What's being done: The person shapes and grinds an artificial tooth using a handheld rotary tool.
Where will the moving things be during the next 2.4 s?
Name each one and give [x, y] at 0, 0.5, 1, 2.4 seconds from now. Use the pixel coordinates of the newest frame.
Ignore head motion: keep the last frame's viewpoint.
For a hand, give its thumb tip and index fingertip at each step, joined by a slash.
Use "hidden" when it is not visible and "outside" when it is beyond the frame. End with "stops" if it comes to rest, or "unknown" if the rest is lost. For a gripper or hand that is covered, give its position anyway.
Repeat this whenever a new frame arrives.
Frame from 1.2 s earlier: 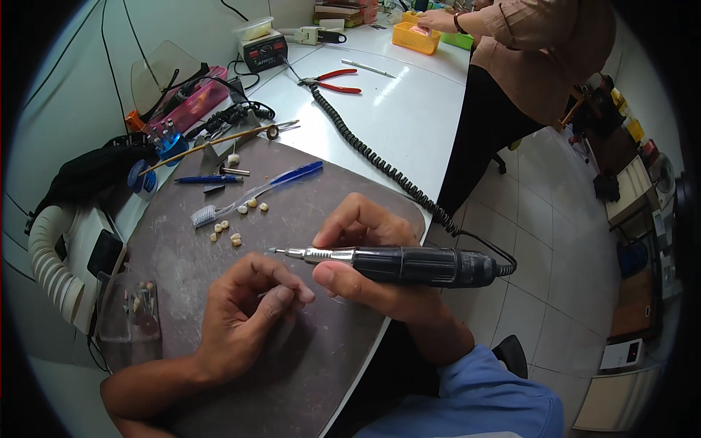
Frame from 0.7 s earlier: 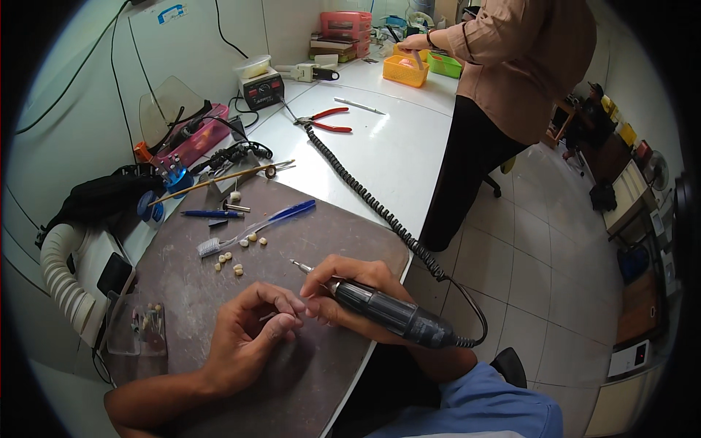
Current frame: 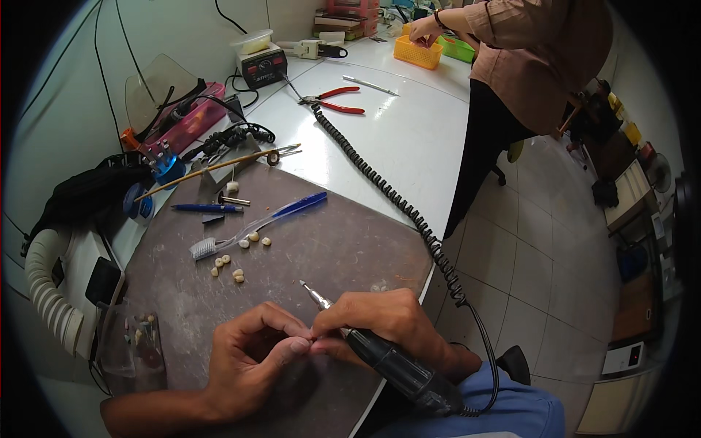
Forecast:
black handheld rotary tool: [383, 356] [388, 346] [394, 345] [401, 378]
small ivory artificial tooth: hidden [317, 326] [315, 333] [301, 305]
left hand: [305, 343]/[304, 335] [310, 328]/[313, 316] [312, 335]/[322, 324] [292, 310]/[305, 291]
right hand: [318, 348]/[321, 325] [320, 333]/[324, 310] [315, 340]/[327, 306] [368, 347]/[354, 332]

